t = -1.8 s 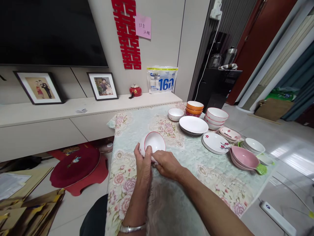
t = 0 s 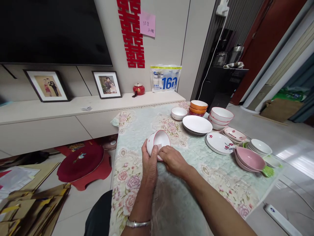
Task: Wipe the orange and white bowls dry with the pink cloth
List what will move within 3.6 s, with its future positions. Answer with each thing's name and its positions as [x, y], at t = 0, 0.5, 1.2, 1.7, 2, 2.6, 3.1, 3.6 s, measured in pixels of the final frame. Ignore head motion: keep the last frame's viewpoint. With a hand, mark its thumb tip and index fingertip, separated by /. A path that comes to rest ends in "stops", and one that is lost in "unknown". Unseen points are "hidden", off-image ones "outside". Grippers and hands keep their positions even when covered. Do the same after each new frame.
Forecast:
white bowl with red rim and floral pattern: [158, 143] [158, 144] [158, 143] [160, 145] [167, 144] [167, 145] [165, 148] [161, 149]
pink cloth: [159, 155] [159, 153] [159, 157] [162, 160] [162, 155] [167, 155] [168, 149] [170, 144]
left hand: [154, 146]/[148, 139] [155, 145]/[148, 139] [153, 144]/[148, 140] [152, 145]/[150, 140] [158, 145]/[159, 143] [163, 147]/[159, 141] [162, 147]/[159, 142] [156, 145]/[151, 143]
right hand: [164, 159]/[159, 160] [165, 159]/[158, 160] [163, 159]/[157, 160] [170, 163]/[158, 165] [161, 157]/[157, 156] [163, 157]/[163, 159] [168, 149]/[166, 150] [177, 147]/[172, 144]

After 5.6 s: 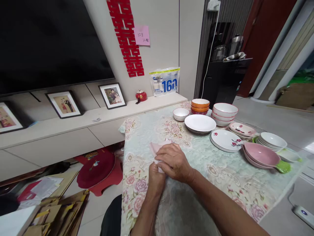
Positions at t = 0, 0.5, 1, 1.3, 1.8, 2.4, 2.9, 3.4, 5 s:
white bowl with red rim and floral pattern: [161, 167] [169, 157] [170, 159] [171, 159] [173, 158] [171, 162] [177, 157] [165, 163] [178, 160]
pink cloth: [156, 148] [172, 144] [175, 145] [176, 142] [180, 143] [169, 150] [175, 142] [163, 157] [183, 148]
left hand: [171, 163]/[168, 165] [170, 162]/[170, 157] [170, 164]/[171, 158] [169, 163]/[168, 157] [173, 167]/[171, 160] [177, 167]/[174, 165] [178, 171]/[176, 166] [176, 166]/[171, 164] [175, 173]/[176, 162]
right hand: [159, 163]/[155, 161] [174, 142]/[170, 141] [175, 140]/[169, 141] [174, 137]/[174, 141] [177, 139]/[175, 141] [171, 149]/[166, 149] [178, 137]/[174, 141] [167, 156]/[160, 154] [178, 141]/[186, 149]

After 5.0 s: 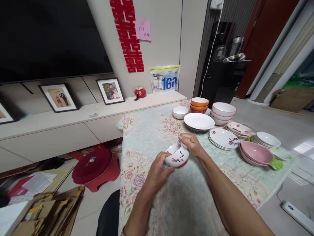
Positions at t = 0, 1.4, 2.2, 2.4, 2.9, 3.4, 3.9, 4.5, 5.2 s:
white bowl with red rim and floral pattern: [177, 156] [163, 163] [176, 155] [173, 155] [173, 157] [159, 162] [159, 151] [171, 152] [176, 156]
pink cloth: [183, 144] [160, 156] [172, 142] [170, 140] [171, 144] [157, 157] [165, 152] [177, 138] [183, 149]
left hand: [174, 169]/[175, 158] [175, 160]/[171, 158] [177, 170]/[174, 162] [178, 168]/[174, 159] [179, 167]/[175, 161] [172, 161]/[167, 152] [169, 159]/[162, 147] [176, 165]/[172, 156] [175, 170]/[176, 162]
right hand: [178, 137]/[185, 146] [164, 156]/[156, 153] [177, 135]/[175, 139] [177, 140]/[170, 139] [175, 143]/[167, 141] [164, 158]/[155, 153] [170, 150]/[161, 140] [180, 142]/[173, 135] [177, 140]/[183, 148]

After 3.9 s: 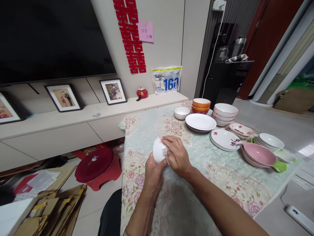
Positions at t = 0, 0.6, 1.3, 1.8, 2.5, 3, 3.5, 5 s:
white bowl with red rim and floral pattern: [160, 151] [173, 152] [177, 156] [174, 158] [170, 160] [177, 154] [159, 163] [160, 158]
pink cloth: [166, 152] [179, 138] [184, 149] [171, 147] [168, 152] [183, 150] [175, 140] [156, 145]
left hand: [171, 159]/[164, 147] [177, 165]/[173, 156] [177, 170]/[177, 162] [177, 167]/[176, 165] [177, 164]/[175, 162] [175, 167]/[177, 164] [172, 161]/[171, 162] [169, 157]/[165, 150]
right hand: [171, 150]/[163, 140] [182, 142]/[175, 136] [179, 140]/[185, 148] [175, 143]/[169, 144] [171, 148]/[165, 146] [179, 143]/[180, 149] [162, 161]/[154, 155] [164, 157]/[157, 146]

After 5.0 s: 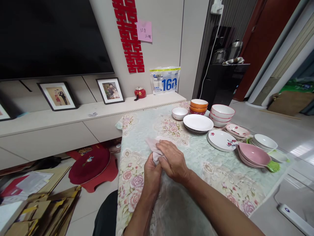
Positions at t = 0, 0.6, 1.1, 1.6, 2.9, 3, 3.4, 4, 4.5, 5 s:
white bowl with red rim and floral pattern: [157, 159] [162, 151] [164, 152] [164, 151] [172, 151] [174, 152] [173, 154] [178, 158] [171, 161] [173, 160]
pink cloth: [154, 146] [171, 143] [174, 147] [173, 143] [181, 139] [179, 139] [176, 136] [181, 148] [169, 151] [171, 143]
left hand: [167, 157]/[163, 151] [166, 158]/[163, 150] [169, 159]/[166, 149] [169, 158]/[167, 149] [175, 166]/[172, 169] [176, 166]/[173, 163] [175, 164]/[173, 160] [179, 171]/[178, 163] [178, 166]/[174, 164] [179, 167]/[174, 163]
right hand: [161, 158]/[155, 146] [172, 143]/[169, 138] [173, 145]/[169, 142] [174, 143]/[168, 142] [176, 138]/[174, 138] [175, 139]/[174, 141] [179, 136]/[177, 133] [178, 140]/[185, 148] [170, 146]/[166, 148] [176, 139]/[172, 135]

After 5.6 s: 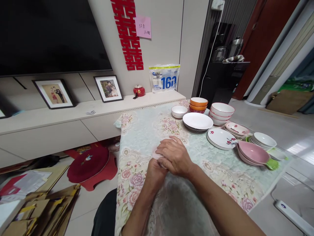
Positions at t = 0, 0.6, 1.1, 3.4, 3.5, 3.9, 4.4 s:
pink cloth: [157, 155] [178, 147] hidden [174, 156] [177, 155] [180, 143] hidden
right hand: [159, 157]/[156, 154] [177, 138]/[182, 145] [161, 155]/[158, 154] [170, 143]/[171, 150] [173, 141]/[173, 148] [178, 133]/[178, 142] [160, 153]/[162, 157]

